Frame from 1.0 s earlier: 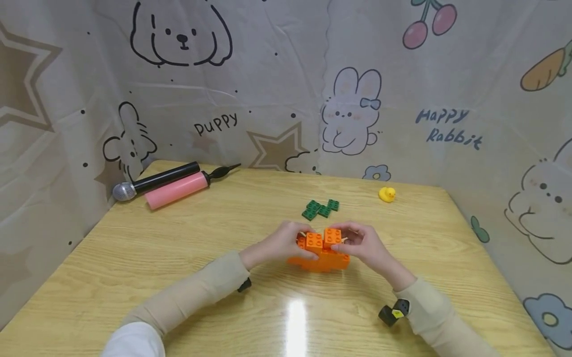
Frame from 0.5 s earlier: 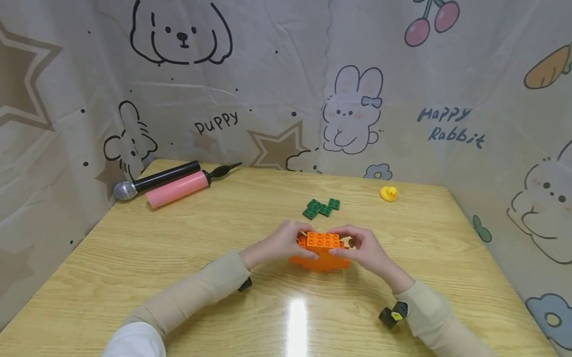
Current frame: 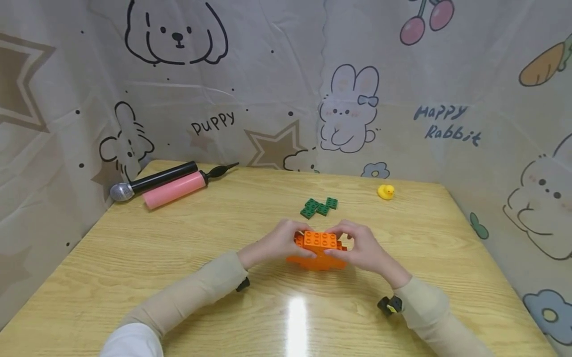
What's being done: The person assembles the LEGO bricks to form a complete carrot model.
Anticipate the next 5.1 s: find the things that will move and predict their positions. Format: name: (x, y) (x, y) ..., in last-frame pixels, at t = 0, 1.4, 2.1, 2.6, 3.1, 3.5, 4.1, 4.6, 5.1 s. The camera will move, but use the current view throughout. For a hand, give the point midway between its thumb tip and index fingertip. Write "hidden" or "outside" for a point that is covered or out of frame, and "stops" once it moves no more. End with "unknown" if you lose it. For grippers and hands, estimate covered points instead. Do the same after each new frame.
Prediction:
green LEGO brick: (323, 209) (323, 209) (323, 209) (323, 209) (326, 209) (335, 214) (339, 236) stops
right hand: (323, 242) (321, 245) (329, 210) (324, 210) (327, 210) (335, 214) (339, 236) stops

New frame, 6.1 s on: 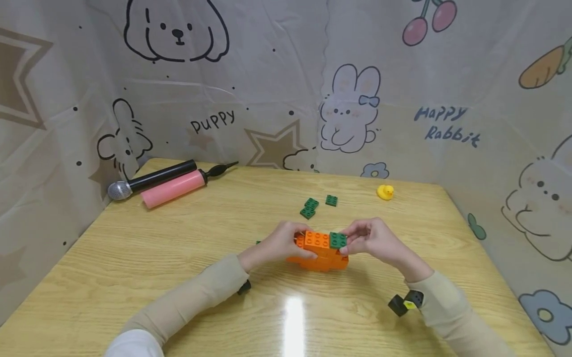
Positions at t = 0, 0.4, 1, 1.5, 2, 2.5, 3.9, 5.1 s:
green LEGO brick: (258, 243) (258, 243) (258, 243) (258, 243) (264, 248) (296, 231) (305, 236) (305, 236)
left hand: (316, 245) (315, 245) (314, 244) (267, 246) (264, 247) (296, 231) (306, 236) (306, 216)
right hand: (340, 242) (340, 237) (325, 248) stops

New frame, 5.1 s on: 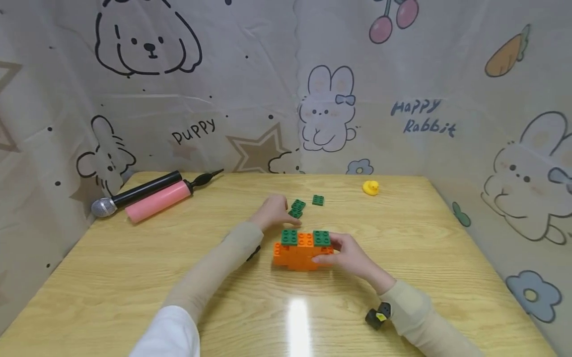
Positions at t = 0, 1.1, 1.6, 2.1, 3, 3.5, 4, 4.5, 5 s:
green LEGO brick: (295, 213) (296, 200) (306, 235) stops
left hand: (293, 218) (294, 203) (303, 236) (305, 240) (305, 241) (306, 208) (300, 196) (301, 204) (299, 201)

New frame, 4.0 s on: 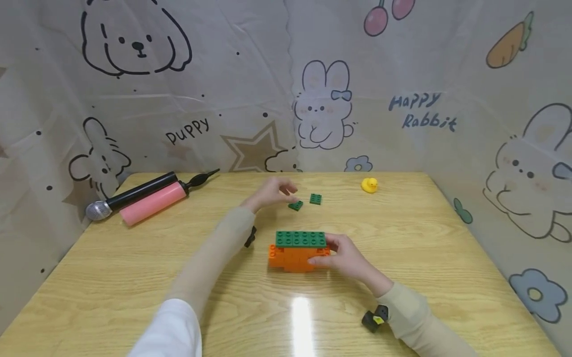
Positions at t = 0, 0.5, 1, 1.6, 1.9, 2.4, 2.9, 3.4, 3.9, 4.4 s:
green LEGO brick: (296, 205) (296, 203) (293, 200) (295, 207) (293, 226) (291, 235) stops
left hand: (297, 195) (299, 203) (295, 201) (297, 210) (296, 228) (295, 238) (295, 238) (295, 240) stops

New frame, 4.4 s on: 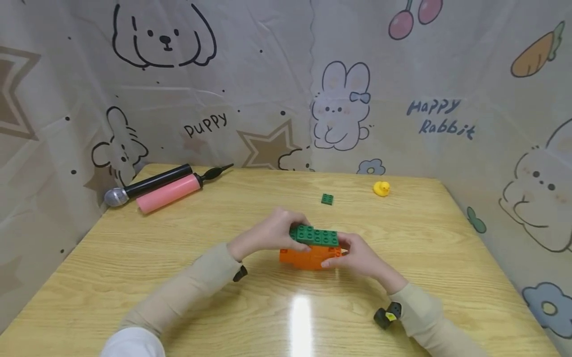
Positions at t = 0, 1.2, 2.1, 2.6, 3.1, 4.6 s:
green LEGO brick: (327, 199) (327, 199) (328, 198) (323, 230) (321, 233) (322, 234)
right hand: (318, 250) (327, 197) (327, 198) (323, 228) (320, 233) (326, 247)

